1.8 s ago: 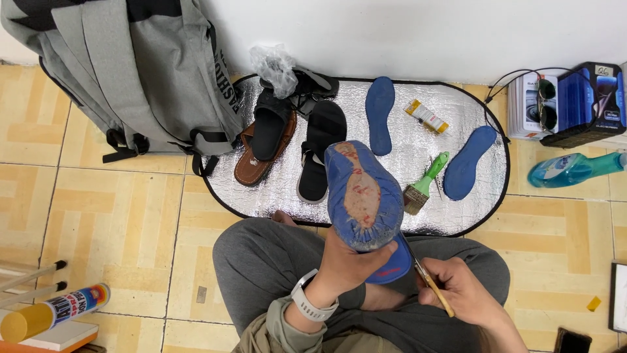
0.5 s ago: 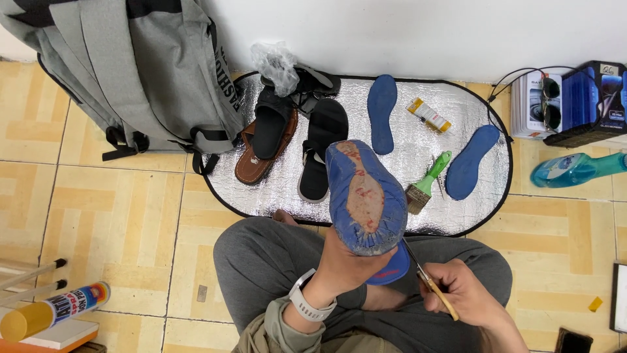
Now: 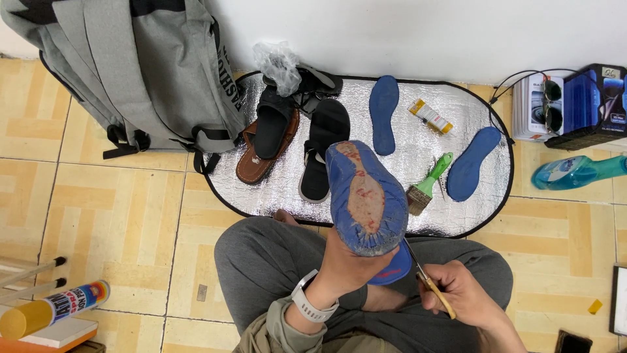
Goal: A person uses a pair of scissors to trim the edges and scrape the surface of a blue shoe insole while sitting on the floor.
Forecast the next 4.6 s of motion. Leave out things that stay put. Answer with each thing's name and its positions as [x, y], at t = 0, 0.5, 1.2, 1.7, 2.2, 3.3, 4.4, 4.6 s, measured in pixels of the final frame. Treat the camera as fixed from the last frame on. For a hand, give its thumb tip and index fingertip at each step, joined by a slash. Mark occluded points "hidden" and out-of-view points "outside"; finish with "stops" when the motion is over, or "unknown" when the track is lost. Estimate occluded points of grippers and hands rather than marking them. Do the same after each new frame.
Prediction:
blue shoe: [369, 210] [370, 211] [370, 211] [367, 206] [406, 215] [422, 263] [411, 292] [411, 293]
gold-handled scissors: [425, 277] [426, 277] [429, 274] [448, 250] [504, 221] [521, 211] [486, 278] [480, 281]
left hand: [394, 250]/[385, 219] [394, 250]/[389, 223] [394, 251]/[390, 222] [389, 221]/[384, 197] [393, 219]/[408, 243] [437, 262]/[440, 244] [435, 278]/[442, 269] [436, 279]/[446, 263]
right hand: [414, 303]/[429, 301] [415, 299]/[429, 301] [428, 299]/[430, 299] [420, 267]/[418, 255] [439, 219]/[465, 213] [463, 232]/[476, 220] [498, 317]/[497, 301] [483, 324]/[498, 310]

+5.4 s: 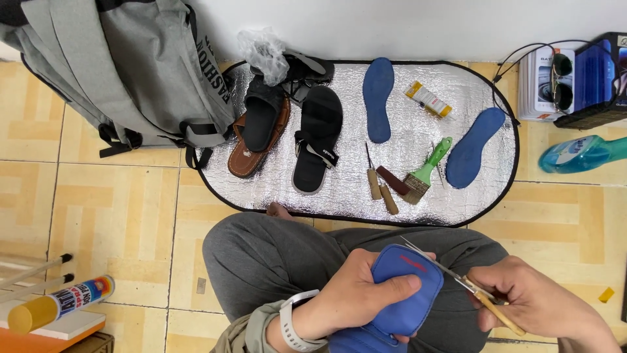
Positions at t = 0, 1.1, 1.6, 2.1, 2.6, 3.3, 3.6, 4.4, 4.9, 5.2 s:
blue shoe: [392, 301] [389, 301] [390, 301] [386, 307] [385, 308] stops
gold-handled scissors: [467, 284] [464, 284] [462, 282] [462, 267] [450, 286] [452, 286] [453, 286] [454, 294] [456, 296] [458, 291]
left hand: [417, 287]/[434, 269] [412, 285]/[428, 265] [413, 286]/[431, 266] [412, 288]/[427, 270] [409, 286]/[411, 293] [409, 291]/[412, 294] [410, 293]/[415, 291] [407, 296]/[411, 298] [408, 297]/[411, 300] [409, 291]/[414, 294]
right hand: [466, 324]/[490, 313] [462, 322]/[482, 309] [458, 314]/[480, 317] [474, 296]/[446, 285] [468, 322]/[459, 309] [446, 321]/[465, 313] [448, 320]/[465, 316] [448, 320]/[468, 317] [461, 338]/[470, 317] [456, 331]/[473, 316]

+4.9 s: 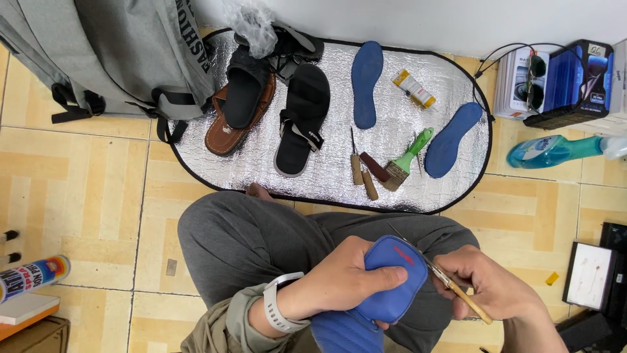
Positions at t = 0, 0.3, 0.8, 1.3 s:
gold-handled scissors: [443, 278] [443, 274] [442, 266] [445, 273]
left hand: [401, 280]/[403, 283] [403, 273]/[406, 277] [402, 266]/[408, 269] [403, 271]/[405, 275]
right hand: [448, 318]/[453, 298] [440, 311]/[456, 297] [437, 287]/[453, 289] [449, 313]/[456, 293]

